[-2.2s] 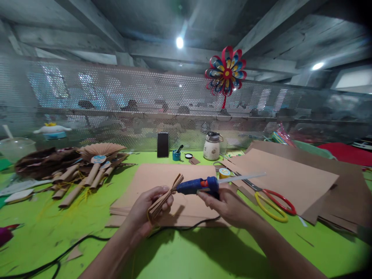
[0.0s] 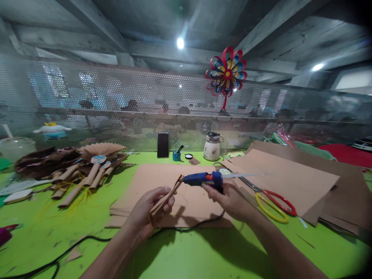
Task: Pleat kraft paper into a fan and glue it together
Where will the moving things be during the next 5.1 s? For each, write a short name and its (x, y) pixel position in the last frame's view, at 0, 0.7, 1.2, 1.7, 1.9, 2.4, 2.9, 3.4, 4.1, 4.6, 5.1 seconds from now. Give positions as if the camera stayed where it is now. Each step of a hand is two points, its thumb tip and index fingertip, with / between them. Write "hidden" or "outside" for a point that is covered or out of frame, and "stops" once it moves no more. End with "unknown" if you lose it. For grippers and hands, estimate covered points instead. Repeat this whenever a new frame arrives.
blue hot glue gun: (206, 179) (206, 181) (203, 184) (214, 167) (201, 168) (189, 177) (194, 174) stops
pleated kraft paper fan with yellow string: (166, 198) (166, 197) (166, 197) (166, 193) (165, 190) (170, 194) (182, 198) (184, 202) (182, 209) (182, 214) (181, 221)
left hand: (171, 191)/(171, 196) (170, 190)/(170, 195) (170, 190)/(170, 196) (170, 188)/(170, 192) (169, 186)/(171, 187) (177, 189)/(178, 194) (187, 196)/(189, 200) (190, 198)/(192, 205) stops
right hand: (204, 187)/(212, 198) (205, 189)/(214, 198) (203, 193)/(213, 204) (211, 171)/(212, 172) (204, 174)/(204, 171) (194, 177)/(192, 177) (180, 188)/(185, 189) (186, 184)/(190, 191) (187, 184)/(189, 192) (189, 187)/(190, 190) (188, 190)/(191, 195)

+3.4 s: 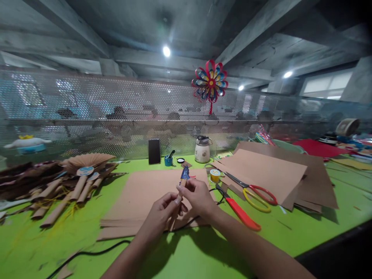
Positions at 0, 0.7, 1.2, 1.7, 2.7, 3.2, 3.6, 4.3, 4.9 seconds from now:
pleated kraft paper fan with yellow string: (177, 204) (175, 210) (176, 215) (175, 222) (173, 225) (178, 211) (180, 206) (177, 200) (176, 207)
left hand: (183, 198)/(185, 205) (182, 199)/(183, 203) (183, 201)/(183, 205) (184, 199)/(185, 206) (184, 202)/(182, 210) (183, 208)/(186, 209) (185, 207)/(187, 210) (181, 204)/(183, 206) (180, 203)/(183, 204)
right hand: (179, 187)/(183, 193) (179, 186)/(181, 194) (181, 189)/(182, 192) (181, 192)/(183, 197) (178, 195)/(182, 202) (183, 186)/(187, 194) (186, 181)/(188, 188) (182, 186)/(181, 179) (179, 194)/(183, 176)

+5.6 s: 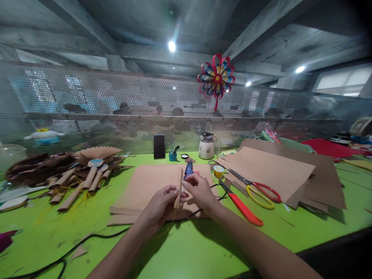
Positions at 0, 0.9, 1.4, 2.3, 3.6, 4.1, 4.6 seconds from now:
pleated kraft paper fan with yellow string: (178, 189) (177, 187) (167, 180) (167, 180) (167, 183) (166, 182) (161, 181)
left hand: (181, 191)/(182, 191) (179, 190)/(179, 190) (172, 184)/(169, 180) (174, 184)/(172, 182) (165, 180)/(169, 180) (166, 179)/(169, 179) (160, 178)/(163, 177)
right hand: (183, 182)/(185, 182) (189, 175)/(189, 177) (182, 182)/(182, 187) (181, 186)/(181, 179) (180, 201)/(174, 194) (178, 204)/(170, 198) (199, 166)/(200, 180)

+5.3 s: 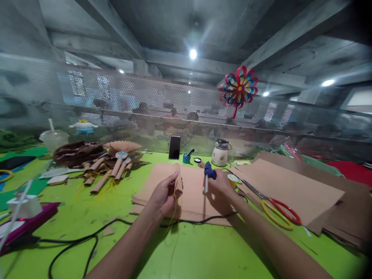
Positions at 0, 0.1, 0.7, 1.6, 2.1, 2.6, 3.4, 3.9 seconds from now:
blue hot glue gun: (209, 170) (216, 167) (217, 186) (214, 187) (214, 189) (215, 187) stops
pleated kraft paper fan with yellow string: (178, 181) (178, 181) (184, 187) (185, 190) stops
left hand: (179, 175)/(179, 176) (180, 175)/(180, 178) (188, 181)/(187, 185) (189, 183)/(188, 187) (191, 184)/(188, 188) stops
right hand: (210, 177)/(209, 175) (214, 172)/(211, 174) (219, 196)/(215, 207) (216, 195)/(215, 209) (216, 199)/(216, 211) (216, 194)/(218, 208) (217, 194)/(221, 207) (218, 197)/(223, 210)

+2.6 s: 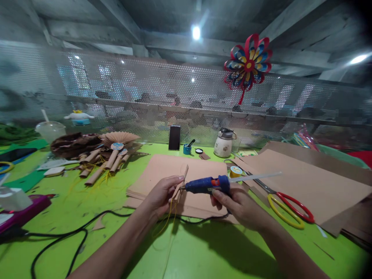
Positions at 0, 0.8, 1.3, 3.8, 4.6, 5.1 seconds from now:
blue hot glue gun: (210, 185) (211, 185) (211, 189) (220, 182) (200, 166) (201, 169)
pleated kraft paper fan with yellow string: (180, 184) (181, 186) (181, 187) (181, 183) (174, 178) (179, 183)
left hand: (185, 179)/(184, 182) (186, 181)/(186, 181) (186, 181)/(185, 182) (185, 177)/(182, 184) (176, 169)/(176, 177) (184, 174)/(180, 184)
right hand: (213, 192)/(215, 207) (213, 193)/(219, 206) (214, 196)/(221, 210) (228, 180)/(218, 193) (207, 174)/(203, 167) (187, 188)/(185, 192)

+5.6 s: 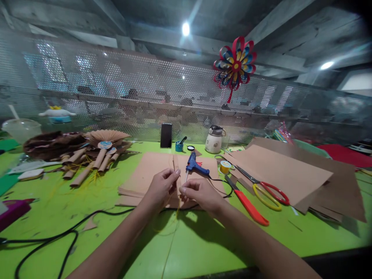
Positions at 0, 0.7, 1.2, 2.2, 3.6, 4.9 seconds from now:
left hand: (184, 171)/(178, 180) (182, 173)/(176, 183) (182, 172)/(177, 183) (182, 173)/(177, 183) (178, 172)/(178, 176) (183, 175)/(185, 176)
right hand: (179, 189)/(181, 196) (181, 193)/(180, 199) (182, 187)/(182, 192) (184, 190)/(181, 194) (179, 189)/(183, 196) (183, 197)/(180, 200)

